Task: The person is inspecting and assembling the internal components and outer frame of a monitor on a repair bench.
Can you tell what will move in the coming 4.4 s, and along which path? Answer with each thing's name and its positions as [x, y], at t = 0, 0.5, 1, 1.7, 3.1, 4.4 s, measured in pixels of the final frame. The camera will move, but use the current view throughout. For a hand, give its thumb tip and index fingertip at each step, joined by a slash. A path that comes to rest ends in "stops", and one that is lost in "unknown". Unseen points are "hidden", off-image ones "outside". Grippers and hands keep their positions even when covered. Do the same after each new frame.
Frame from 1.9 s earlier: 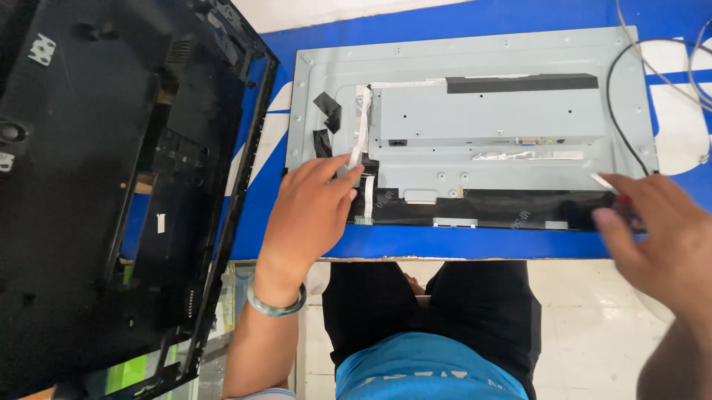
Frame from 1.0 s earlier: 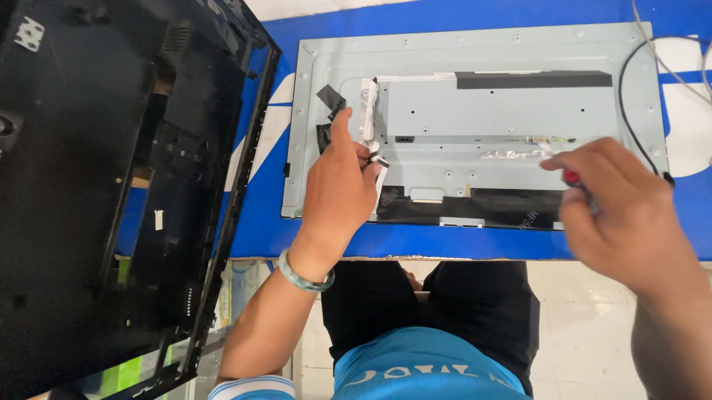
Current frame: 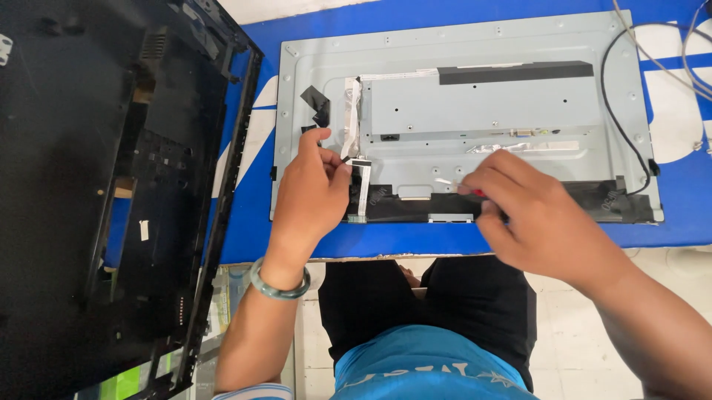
red-handled screwdriver: [474, 191] [384, 166] [386, 163] [384, 161] [374, 179] [377, 214]
left hand: [345, 165]/[330, 134] [345, 173]/[335, 145] [351, 171]/[324, 115] [346, 166]/[329, 114] [346, 162]/[325, 127] [356, 120]/[353, 126]
right hand: [491, 202]/[464, 192] [373, 169]/[373, 155] [376, 164]/[379, 161] [376, 168]/[378, 163] [379, 178]/[365, 168] [382, 206]/[369, 198]

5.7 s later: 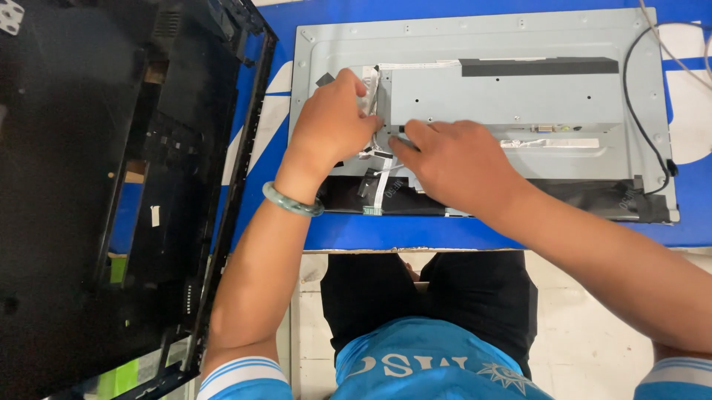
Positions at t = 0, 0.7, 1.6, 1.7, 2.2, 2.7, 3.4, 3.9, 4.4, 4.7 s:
red-handled screwdriver: [400, 166] [385, 193] [373, 189] [371, 189] [369, 198] [371, 193] [384, 151] [385, 151] [378, 173] [387, 179]
foil-wrapped ribbon cable: [372, 111] [375, 123] [368, 132] [368, 133] [369, 119] [367, 119] [366, 124] [376, 123] [377, 132] [378, 125]
left hand: [371, 117]/[361, 99] [361, 119]/[365, 111] [359, 124]/[365, 133] [337, 123]/[362, 133] [370, 134]/[365, 134] [368, 133]/[359, 141] [371, 125]/[375, 128] [378, 95]/[371, 93] [372, 99]/[384, 90] [374, 93]/[387, 95]
right hand: [436, 144]/[413, 150] [415, 192]/[389, 155] [386, 192]/[382, 154] [385, 192]/[380, 154] [384, 197]/[380, 157] [384, 194]/[379, 168] [378, 154]/[387, 146] [390, 154]/[397, 162] [394, 171]/[406, 174] [406, 177]/[405, 172]

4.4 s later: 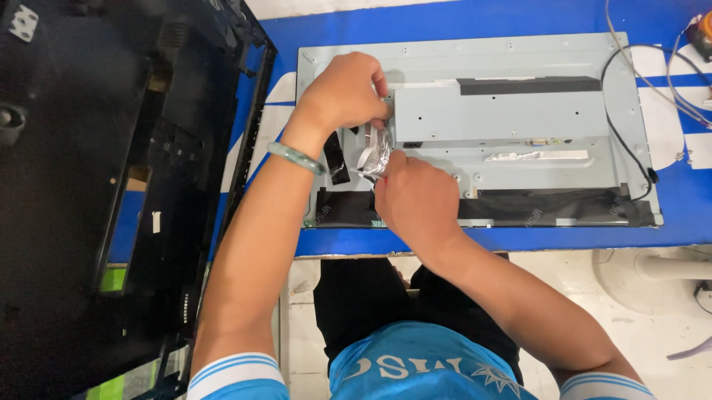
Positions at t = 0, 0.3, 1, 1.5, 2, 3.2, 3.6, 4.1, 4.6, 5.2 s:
red-handled screwdriver: [376, 180] [385, 185] [382, 188] [390, 192] [387, 199] [392, 206] stops
left hand: [371, 108]/[383, 100] [373, 102]/[385, 104] [374, 117]/[374, 122] [379, 101]/[391, 92] [356, 87]/[365, 105] [382, 94]/[367, 93] [349, 66]/[355, 64] [358, 103]/[361, 89] [372, 93]/[377, 98] [369, 98]/[375, 96]
right hand: [391, 178]/[403, 181] [404, 183]/[402, 178] [413, 165]/[398, 174] [415, 167]/[400, 168] [413, 180]/[396, 173] [422, 187]/[396, 167] [424, 186]/[395, 164] [424, 186]/[395, 168] [422, 186]/[394, 167] [416, 184]/[390, 163]

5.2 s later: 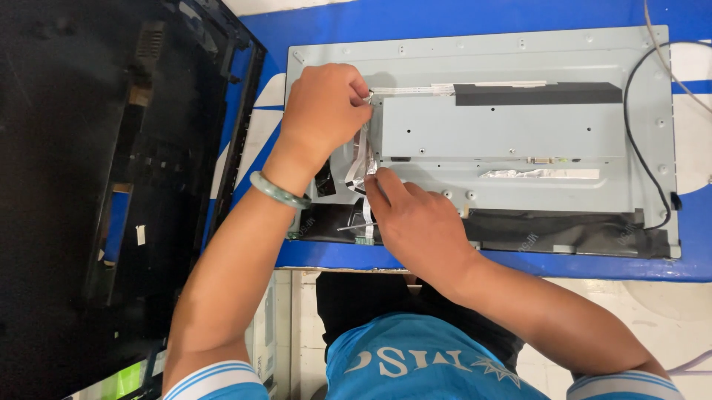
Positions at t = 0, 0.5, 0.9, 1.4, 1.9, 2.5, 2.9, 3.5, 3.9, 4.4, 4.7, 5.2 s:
red-handled screwdriver: [372, 224] [372, 226] [374, 227] [375, 221] [357, 217] [430, 101] [404, 73] [398, 69] [394, 62] [387, 48] [379, 63] [377, 64]
foil-wrapped ribbon cable: [363, 146] [363, 140] [362, 143] [364, 139] [362, 138] [362, 141] [365, 140] [364, 141] [365, 119] [361, 117] [361, 113] [358, 110]
left hand: [358, 106]/[365, 103] [361, 104]/[369, 102] [362, 95]/[375, 95] [355, 91]/[348, 107] [355, 99]/[342, 92] [351, 110]/[338, 106] [355, 116]/[339, 132] [358, 118]/[358, 127] [358, 117]/[356, 126] [359, 110]/[361, 109] [358, 110]/[357, 114] [355, 124]/[353, 106]
right hand: [404, 201]/[376, 179] [395, 204]/[374, 183] [394, 205]/[375, 183] [393, 207]/[374, 180] [373, 208]/[357, 183] [418, 108]/[409, 100] [411, 57]/[420, 73] [397, 59]/[409, 75] [379, 85]/[412, 68] [370, 65]/[402, 51] [382, 86]/[388, 82] [378, 87]/[393, 82]

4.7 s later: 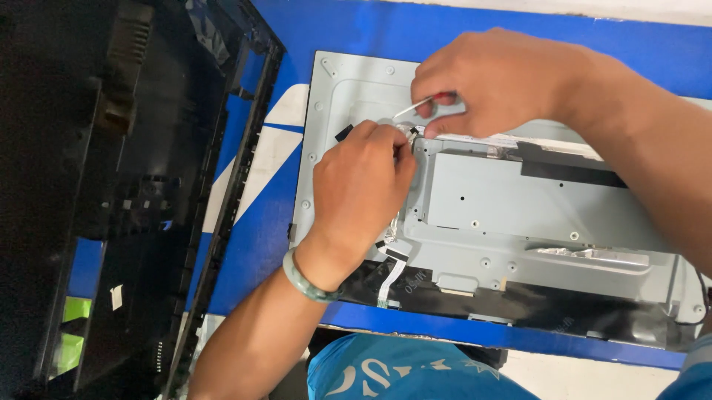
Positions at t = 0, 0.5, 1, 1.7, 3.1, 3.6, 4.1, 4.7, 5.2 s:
red-handled screwdriver: [435, 97] [434, 100] [477, 176] [467, 173] [474, 173] [475, 169] [434, 116] [407, 119] [430, 57]
foil-wrapped ribbon cable: [405, 156] [404, 155] [408, 156] [408, 164] [410, 162] [412, 161] [407, 174] [403, 176] [406, 168]
left hand: [402, 152]/[399, 155] [398, 172]/[399, 149] [398, 163]/[395, 159] [403, 165]/[395, 146] [404, 160]/[398, 144] [408, 161]/[401, 140] [399, 162]/[387, 138] [404, 178]/[384, 145] [402, 176]/[377, 140]
right hand: [434, 126]/[441, 121] [432, 130]/[449, 124] [466, 244]/[477, 161] [470, 232]/[482, 169] [463, 228]/[471, 150] [457, 236]/[466, 149] [425, 145]/[420, 137] [408, 137]/[428, 142] [426, 79]/[422, 88]

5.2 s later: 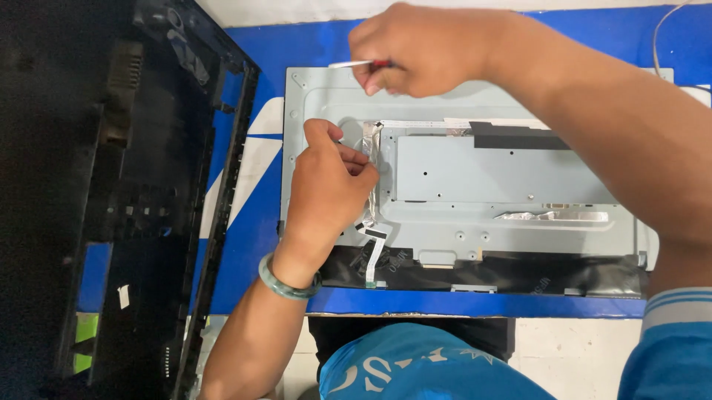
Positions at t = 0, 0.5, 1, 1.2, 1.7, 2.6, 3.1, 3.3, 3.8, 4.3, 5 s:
red-handled screwdriver: [377, 63] [377, 107] [374, 120] [359, 121] [379, 101] [369, 121] [371, 115] [388, 113] [385, 107] [370, 108] [360, 118]
foil-wrapped ribbon cable: [372, 161] [371, 165] [369, 160] [368, 156] [369, 155] [369, 156] [370, 153] [381, 153] [381, 140] [388, 169] [388, 197]
left hand: [369, 168]/[343, 140] [368, 168]/[341, 142] [364, 171]/[336, 143] [365, 171]/[334, 143] [361, 173]/[336, 153] [377, 173]/[345, 157] [376, 173]/[353, 157] [375, 172]/[362, 160] [368, 169]/[374, 169] [381, 187]/[382, 162] [380, 193]/[383, 181]
right hand: [377, 82]/[376, 91] [389, 126]/[394, 129] [380, 122]/[396, 127] [386, 107]/[382, 122] [392, 124]/[386, 125] [389, 132]/[399, 125] [390, 127]/[399, 120] [401, 128]/[408, 128] [401, 121]/[409, 114] [388, 137]/[417, 118] [399, 134]/[413, 130]

